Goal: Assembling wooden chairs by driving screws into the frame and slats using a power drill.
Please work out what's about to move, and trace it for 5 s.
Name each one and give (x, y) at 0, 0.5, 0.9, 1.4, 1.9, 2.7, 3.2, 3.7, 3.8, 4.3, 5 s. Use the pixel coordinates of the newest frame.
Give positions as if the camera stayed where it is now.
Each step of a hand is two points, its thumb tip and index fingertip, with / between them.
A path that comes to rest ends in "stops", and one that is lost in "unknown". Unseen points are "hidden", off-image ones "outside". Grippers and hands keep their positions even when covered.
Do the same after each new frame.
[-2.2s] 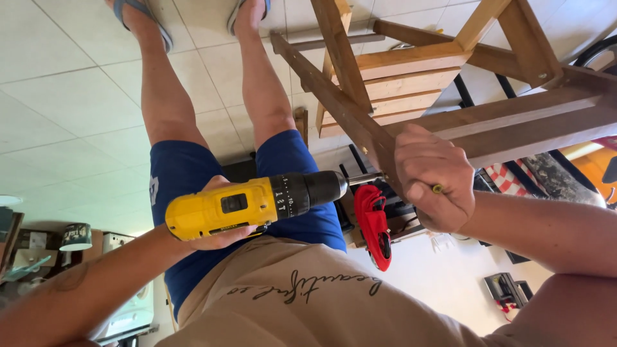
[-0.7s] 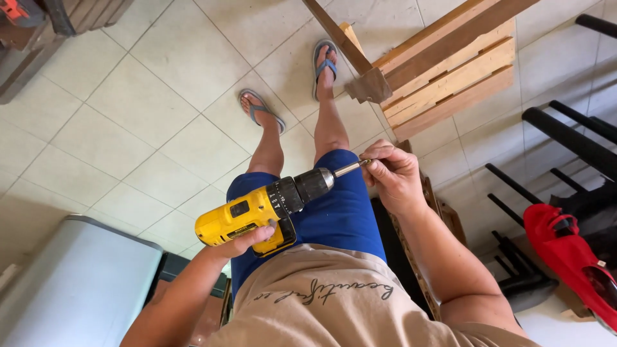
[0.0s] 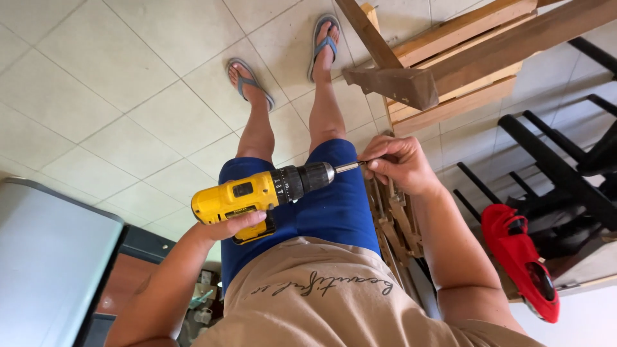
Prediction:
yellow cordless drill: (256, 196) (254, 187) (258, 181) (269, 172) (274, 170) (292, 157) (294, 156) (299, 155) (297, 153) (295, 148) (295, 146)
long metal screw: (372, 161) (364, 151) (371, 140) (377, 125) (385, 114) (399, 105) (400, 104) (407, 102) (408, 100) (386, 99) (388, 93)
left hand: (279, 214)/(267, 206) (267, 209)/(261, 210) (271, 199)/(261, 216) (284, 192)/(278, 204) (284, 188)/(279, 204) (301, 176)/(292, 196) (300, 176)/(293, 196) (305, 174)/(298, 196) (306, 176)/(297, 196) (298, 175)/(313, 168) (303, 174)/(313, 169)
right hand: (367, 164)/(364, 160) (365, 156)/(361, 152) (368, 140)/(369, 138) (373, 125)/(374, 124) (388, 113)/(379, 118) (407, 101)/(399, 100) (406, 100)/(398, 98) (412, 99)/(404, 95) (413, 99)/(403, 93) (443, 104)/(455, 43) (436, 98)/(453, 60)

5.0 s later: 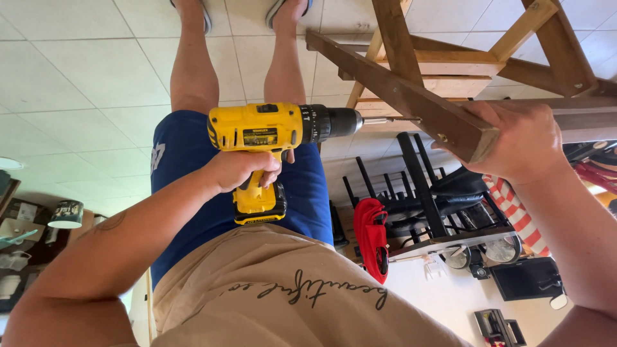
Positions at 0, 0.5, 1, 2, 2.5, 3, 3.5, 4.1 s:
long metal screw: (405, 120) (403, 121) (406, 122) (407, 125) (403, 127) (390, 123) (371, 118) (376, 125)
left hand: (278, 167)/(290, 164) (277, 158)/(288, 158) (281, 157)/(294, 153) (281, 158)/(282, 160) (277, 155)/(281, 148) (284, 157)/(293, 147) (288, 162)/(294, 159) (281, 160)/(292, 153)
right hand: (434, 140)/(462, 112) (433, 138)/(466, 117) (436, 132)/(463, 118) (437, 137)/(460, 118) (428, 140)/(457, 118) (455, 148)/(466, 115) (445, 150)/(474, 126) (445, 154)/(482, 134)

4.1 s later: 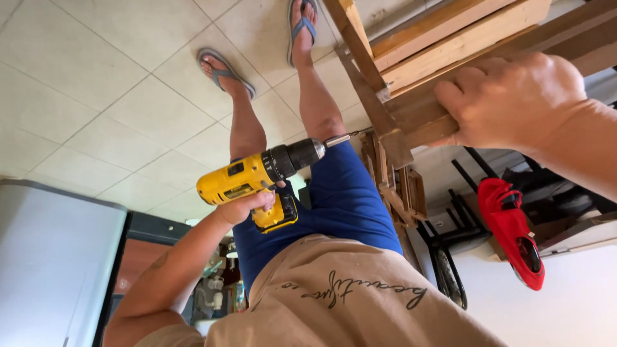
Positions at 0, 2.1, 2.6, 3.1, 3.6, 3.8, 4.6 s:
yellow cordless drill: (255, 175) (261, 172) (256, 178) (140, 267) (136, 233) (28, 137) outside
left hand: (274, 196)/(284, 187) (281, 193)/(284, 196) (275, 197)/(284, 192) (180, 270)/(177, 252) (163, 258)/(117, 232) (52, 179)/outside outside

